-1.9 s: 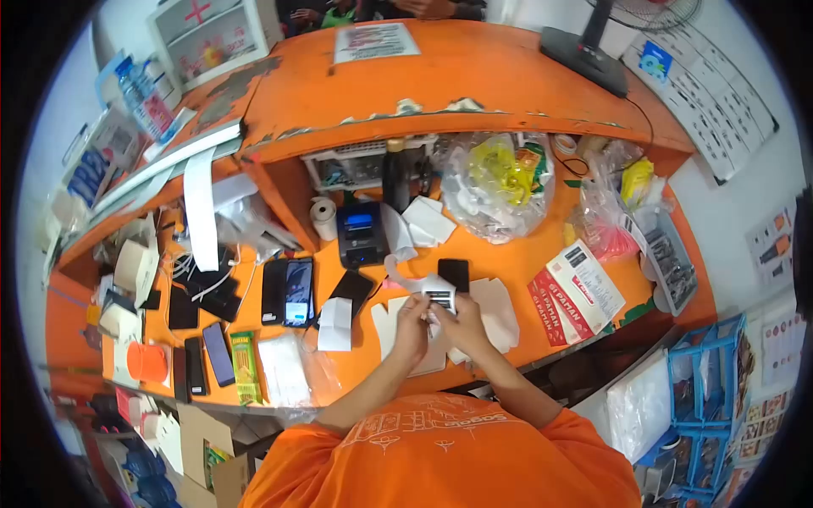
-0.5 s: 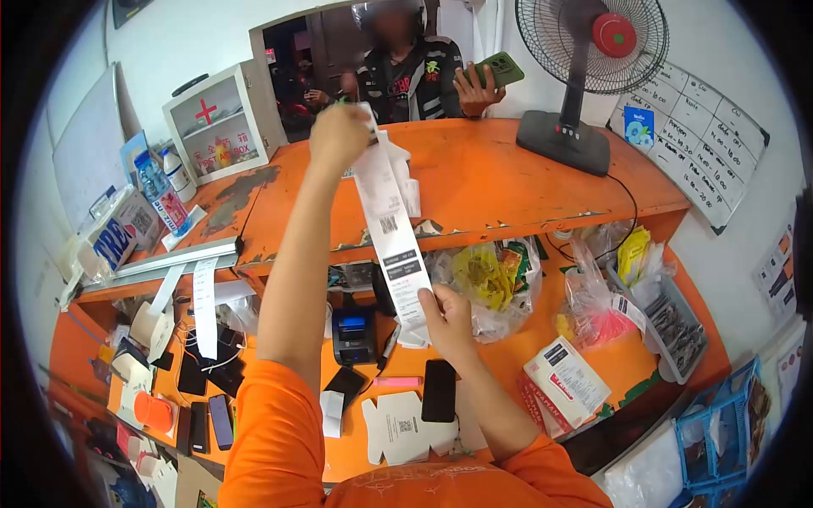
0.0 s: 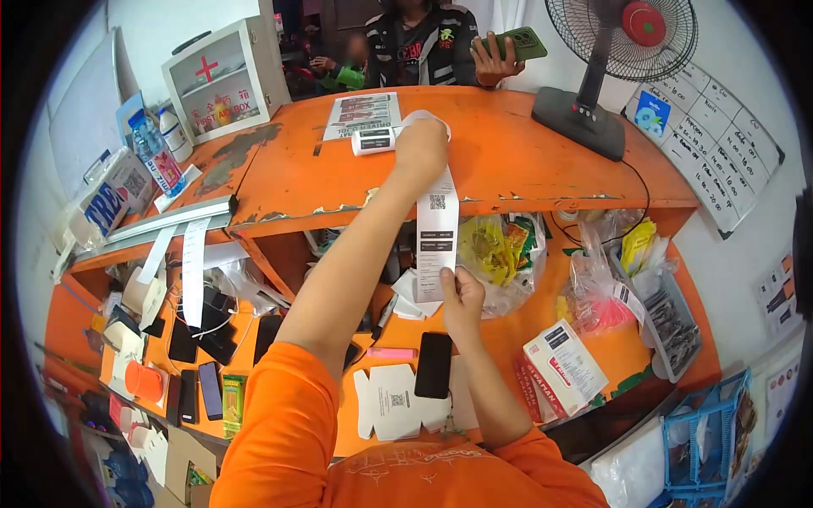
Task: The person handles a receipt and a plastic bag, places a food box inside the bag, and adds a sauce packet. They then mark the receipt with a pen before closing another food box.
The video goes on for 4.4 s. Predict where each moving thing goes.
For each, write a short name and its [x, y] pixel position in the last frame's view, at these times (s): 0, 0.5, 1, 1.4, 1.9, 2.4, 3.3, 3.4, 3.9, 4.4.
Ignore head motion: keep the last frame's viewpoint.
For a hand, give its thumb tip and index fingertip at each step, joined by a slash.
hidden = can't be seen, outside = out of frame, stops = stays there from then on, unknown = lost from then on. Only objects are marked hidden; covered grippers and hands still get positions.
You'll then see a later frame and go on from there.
long printed receipt: [436, 216] [411, 133] [410, 174] [431, 214] [439, 149] [407, 213] [447, 155] [454, 153] [465, 381] [429, 395]
short printed receipt: hidden hidden hidden hidden hidden hidden [368, 378] [375, 396] hidden hidden
left hand: [435, 143]/[444, 132] [428, 143]/[436, 136] [427, 197]/[431, 174] [422, 137]/[414, 102] [430, 147]/[439, 122] [415, 197]/[401, 152] [440, 141]/[441, 100] [445, 176]/[461, 143] [441, 424]/[459, 398] [421, 355]/[428, 352]
right hand: [445, 269]/[442, 283] [379, 293]/[379, 297] [441, 223]/[449, 223] [446, 260]/[449, 266] [410, 290]/[419, 297] [428, 266]/[441, 276] [363, 375]/[365, 374] [379, 395]/[380, 393] [477, 390]/[499, 346] [438, 416]/[447, 396]

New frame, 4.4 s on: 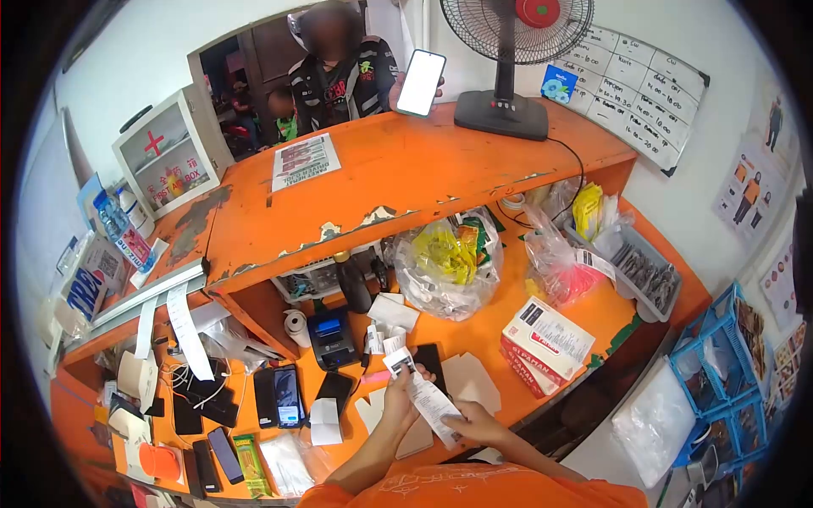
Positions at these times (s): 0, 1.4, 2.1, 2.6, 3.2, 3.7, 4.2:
long printed receipt: [428, 400] [350, 250] [319, 267] [301, 274] [304, 266] [384, 243] [385, 247]
tied plastic bag with red boxes: [560, 267] [558, 272] [546, 289] [537, 288] [538, 274] [594, 242] [418, 141]
left hand: [409, 365]/[415, 361] [348, 254]/[333, 225] [318, 251]/[293, 229] [300, 253]/[276, 232] [308, 270]/[290, 252] [361, 266]/[360, 256] [362, 272]/[359, 263]
right hand: [443, 417]/[446, 398] [614, 269]/[617, 260] [611, 291]/[602, 285] [600, 319]/[599, 313] [573, 253]/[577, 243] [623, 227]/[625, 220] [408, 73]/[415, 69]

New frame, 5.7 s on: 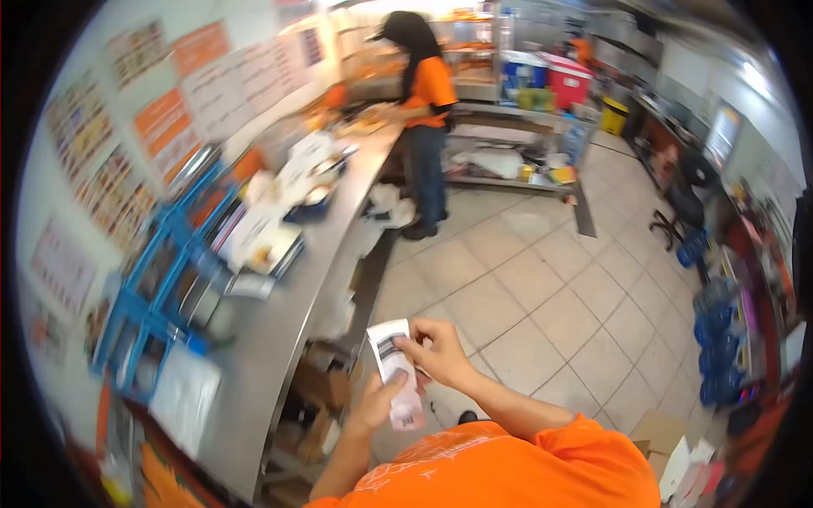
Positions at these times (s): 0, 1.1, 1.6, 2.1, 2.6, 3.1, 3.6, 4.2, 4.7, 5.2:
long printed receipt: [399, 372] [532, 121] [491, 14] [494, 12] stops
left hand: [403, 369]/[416, 366] [534, 110]/[538, 116] [493, 8]/[493, 7] [495, 4]/[495, 3] [496, 8]/[494, 5] [494, 15]/[492, 12] [489, 13]/[487, 11] outside [480, 11]/[478, 9] [481, 12]/[479, 10]
right hand: [400, 341]/[406, 347] [543, 97]/[541, 94] [507, 31]/[507, 29] outside outside outside outside outside stops

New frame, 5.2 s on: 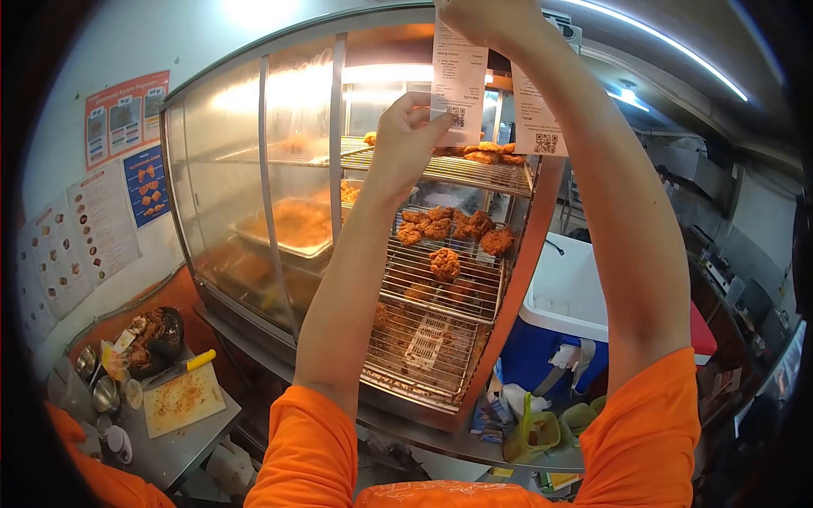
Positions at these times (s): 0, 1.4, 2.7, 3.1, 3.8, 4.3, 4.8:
left hand: [453, 114]/[448, 102] outside unknown
right hand: outside/[461, 11] [316, 21]/outside unknown

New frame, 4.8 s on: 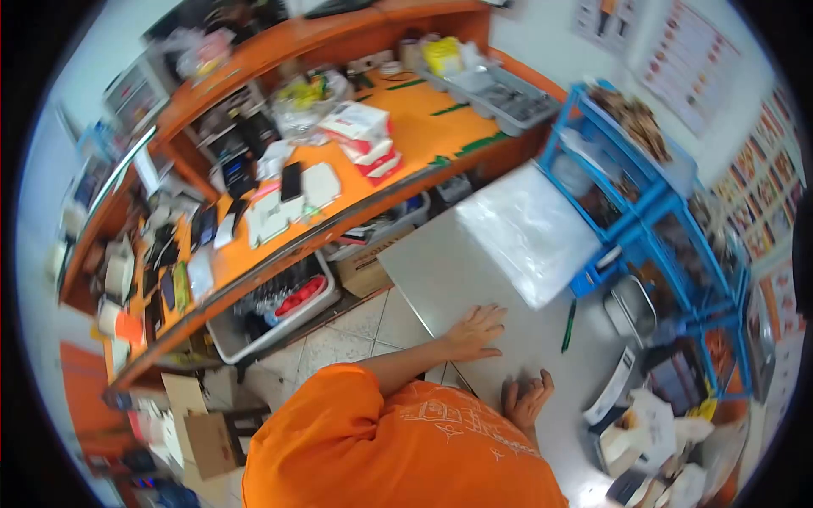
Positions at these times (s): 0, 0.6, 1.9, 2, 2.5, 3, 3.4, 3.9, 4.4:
clear plastic bag: [530, 232] [530, 232] [535, 202] [537, 201] [486, 229] [458, 271] [445, 291] [483, 288] [480, 318]
left hand: [497, 353]/[494, 328] [416, 304]/[405, 284] [516, 181]/[507, 153] [524, 166]/[520, 145] [459, 182]/[467, 180] [438, 220]/[441, 204] [425, 250]/[410, 237] [426, 164]/[400, 168] [415, 211]/[408, 230]
right hand: [513, 385]/[529, 380] [476, 329]/[489, 317] [566, 139]/[562, 154] [556, 134]/[550, 153] [538, 269]/[520, 220] [460, 253]/[455, 259] [451, 252]/[447, 258] [546, 369]/[545, 371] [577, 365]/[554, 356]

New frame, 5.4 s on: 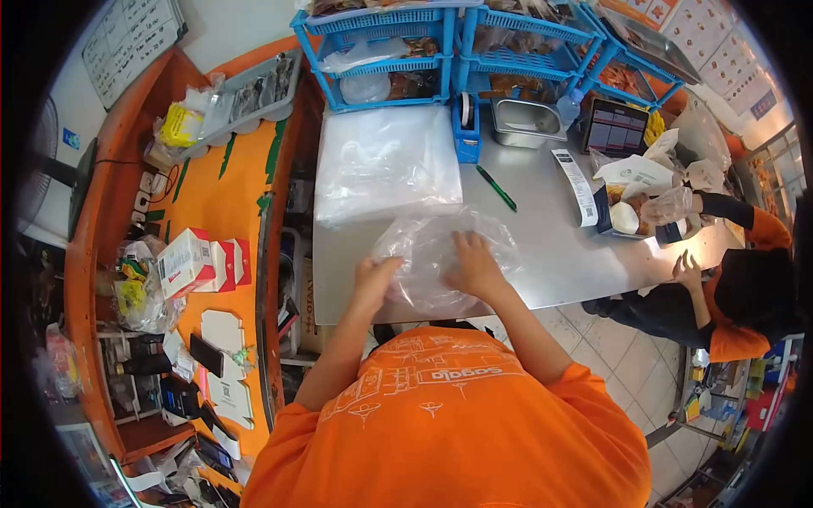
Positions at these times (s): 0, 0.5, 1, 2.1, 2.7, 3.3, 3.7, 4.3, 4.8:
clear plastic bag: [438, 258] [427, 263] [466, 252] [495, 255] [495, 255] [495, 255] [414, 240] [420, 273] [416, 251]
stack of red and white food boxes: [197, 264] [197, 264] [197, 264] [212, 268] [302, 254] [409, 261] stops
left hand: [388, 256]/[383, 259] [400, 281]/[404, 255] [312, 307]/[329, 292] [190, 279]/[204, 271] [235, 263]/[258, 244] [352, 246]/[344, 227] [353, 232]/[349, 225] [335, 305]/[330, 300] [308, 261]/[310, 198]
right hand: [458, 273]/[470, 235] [472, 292]/[461, 237] [391, 264]/[389, 247] [219, 237]/[225, 246] [359, 186]/[340, 210] [483, 234]/[478, 220] [473, 232]/[473, 220] [506, 263]/[512, 264] [504, 218]/[517, 194]

